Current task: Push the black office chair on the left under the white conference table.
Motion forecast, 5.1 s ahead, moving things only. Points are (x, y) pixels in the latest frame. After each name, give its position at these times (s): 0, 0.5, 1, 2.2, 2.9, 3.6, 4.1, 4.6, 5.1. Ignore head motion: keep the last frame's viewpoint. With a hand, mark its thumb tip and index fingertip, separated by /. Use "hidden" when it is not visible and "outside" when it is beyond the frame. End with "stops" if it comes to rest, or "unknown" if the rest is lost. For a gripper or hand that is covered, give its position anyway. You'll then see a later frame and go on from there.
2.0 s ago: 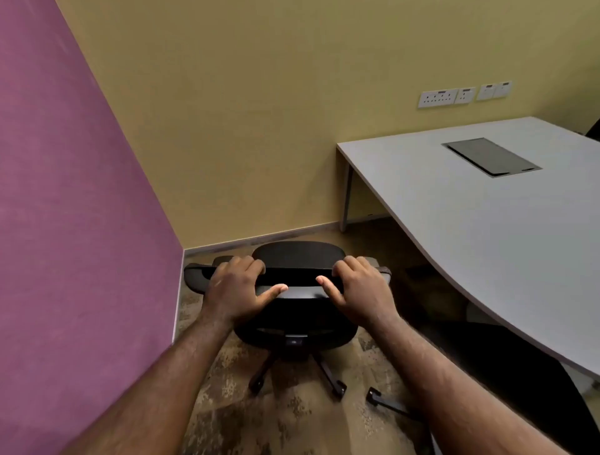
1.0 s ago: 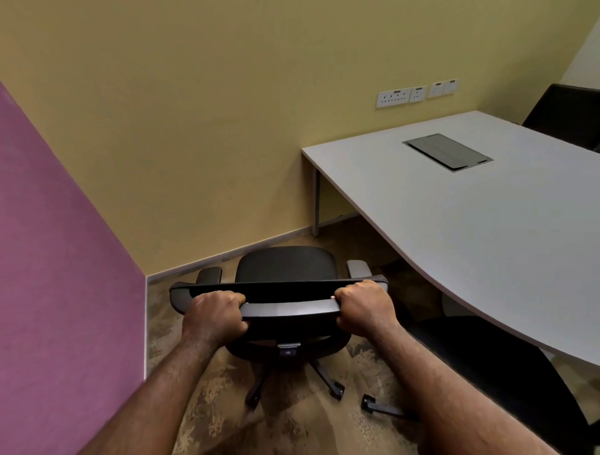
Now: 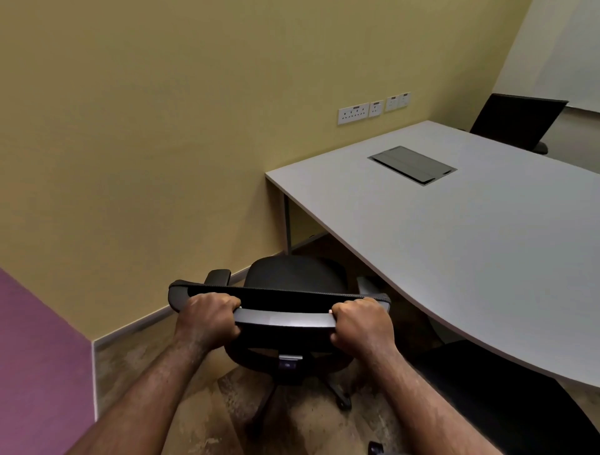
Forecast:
black office chair: (289, 335) (295, 288) (280, 254) (273, 214) (270, 203) (272, 189) (273, 183) stops
left hand: (234, 321)/(236, 310) (243, 276)/(244, 271) (241, 244)/(242, 238) (244, 205)/(246, 196) (252, 191)/(253, 185) (255, 177)/(256, 172) (256, 173)/(258, 167) (259, 170)/(261, 164) (259, 168)/(262, 163)
right hand: (337, 329)/(340, 327) (333, 290)/(335, 287) (316, 263)/(320, 261) (295, 227)/(299, 226) (293, 206)/(297, 208) (292, 191)/(297, 193) (292, 186)/(297, 189) stops

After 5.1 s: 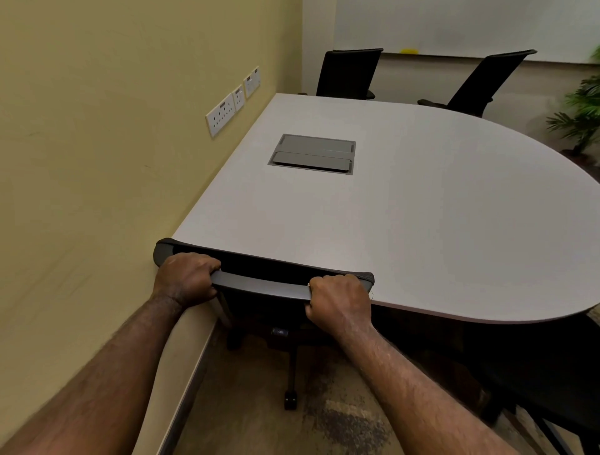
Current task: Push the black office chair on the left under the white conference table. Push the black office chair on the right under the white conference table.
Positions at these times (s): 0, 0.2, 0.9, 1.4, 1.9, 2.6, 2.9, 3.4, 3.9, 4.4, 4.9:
black office chair: (275, 311) (275, 313) (552, 331) stops
left hand: (205, 292)/(208, 282) (215, 291)/(210, 282) (337, 279)/(315, 244) (571, 292)/(538, 226) outside outside outside outside outside outside outside
right hand: (310, 298)/(318, 296) (309, 305)/(319, 295) (380, 309)/(420, 252) outside outside outside outside unknown

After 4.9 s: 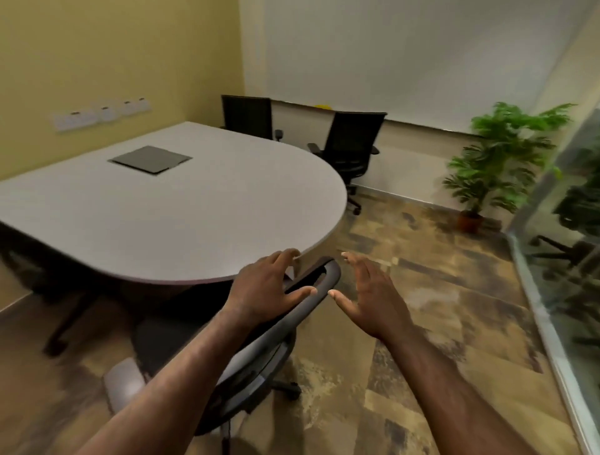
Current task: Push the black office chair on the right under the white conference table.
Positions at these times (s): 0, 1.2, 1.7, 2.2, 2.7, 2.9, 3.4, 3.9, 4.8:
black office chair: (239, 361) (240, 352) (215, 326) (205, 312) (202, 306) (202, 303) (203, 298) stops
left hand: (316, 287)/(300, 249) (198, 363)/(188, 363) (155, 318)/(149, 317) (139, 292)/(133, 290) (137, 281)/(129, 279) (137, 277)/(128, 273) (132, 268)/(125, 264) (128, 263)/(120, 259) (120, 262)/(116, 259)
right hand: (331, 290)/(344, 255) (300, 312)/(297, 307) (259, 296)/(262, 290) (238, 283)/(241, 277) (230, 274)/(233, 268) (227, 270)/(230, 263) (218, 263)/(221, 257) (214, 259)/(217, 254) (208, 260)/(211, 255)

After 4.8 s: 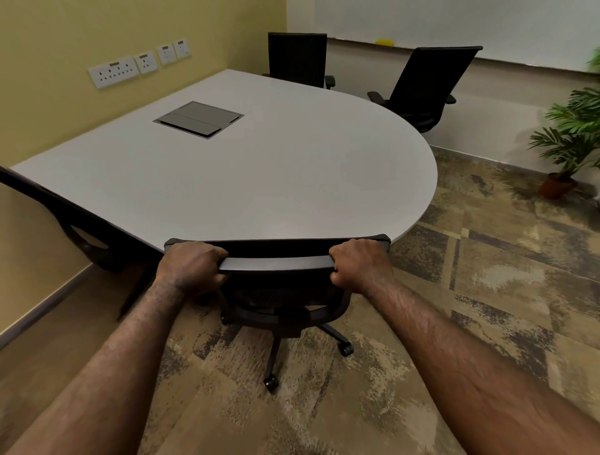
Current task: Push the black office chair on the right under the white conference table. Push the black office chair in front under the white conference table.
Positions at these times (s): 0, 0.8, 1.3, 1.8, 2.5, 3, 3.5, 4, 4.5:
left hand: (223, 274)/(216, 268) (257, 290)/(241, 255) (339, 252)/(311, 214) (505, 196)/(469, 161) (549, 143)/(538, 113) (539, 121)/(537, 91) (542, 104)/(532, 79) (515, 81)/(504, 63) (492, 62)/(483, 47)
right hand: (334, 271)/(338, 265) (331, 288)/(344, 246) (402, 267)/(423, 213) (558, 215)/(593, 165) outside outside (593, 107)/outside (553, 84)/(565, 69) (526, 61)/(535, 48)

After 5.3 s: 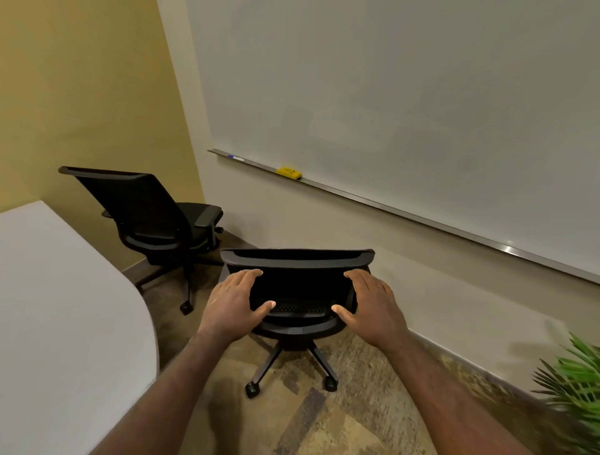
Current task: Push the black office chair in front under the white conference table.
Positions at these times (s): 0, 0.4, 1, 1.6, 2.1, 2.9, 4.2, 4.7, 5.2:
black office chair: (296, 296) (296, 296) (296, 298) (294, 304) (293, 327) (281, 339) (265, 328) (266, 315) (256, 312)
left hand: (273, 299)/(261, 267) (279, 275)/(272, 249) (275, 271)/(269, 271) (266, 280)/(266, 282) (268, 316)/(264, 318) (293, 333)/(289, 335) (309, 297)/(309, 298) (312, 269)/(311, 272) (300, 261)/(300, 263)
right hand: (333, 303)/(345, 270) (326, 276)/(336, 250) (333, 273)/(341, 271) (334, 283)/(342, 280) (346, 307)/(352, 303) (350, 288)/(349, 282) (319, 250)/(316, 247) (304, 233)/(300, 230) (284, 224)/(279, 222)

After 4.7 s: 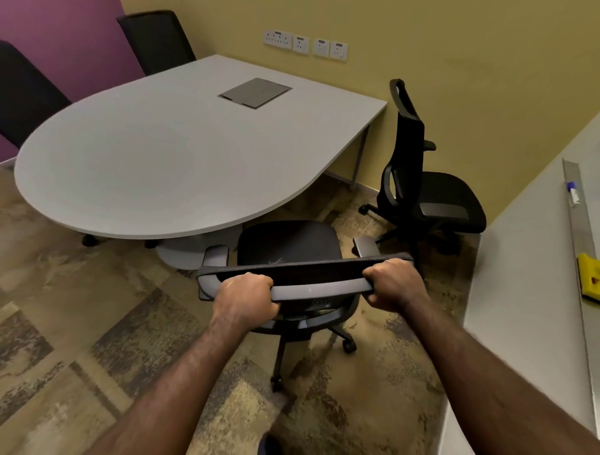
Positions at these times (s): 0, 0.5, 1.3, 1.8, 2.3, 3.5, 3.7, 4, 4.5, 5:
black office chair: (298, 296) (317, 275) (304, 247) (279, 231) (277, 225) (323, 263) (334, 267) (347, 277) (352, 273) (347, 265)
left hand: (274, 300)/(267, 299) (295, 287)/(288, 287) (260, 255)/(253, 256) (242, 237)/(235, 236) (251, 232)/(245, 231) (289, 272)/(280, 271) (302, 278)/(294, 277) (319, 289)/(313, 290) (355, 294)/(349, 294) (337, 291)/(334, 290)
right hand: (364, 294)/(368, 287) (374, 262)/(378, 256) (335, 238)/(340, 233) (312, 219)/(315, 213) (322, 211)/(325, 203) (364, 256)/(370, 248) (377, 259)/(383, 251) (394, 262)/(398, 255) (414, 252)/(417, 245) (400, 248)/(404, 240)

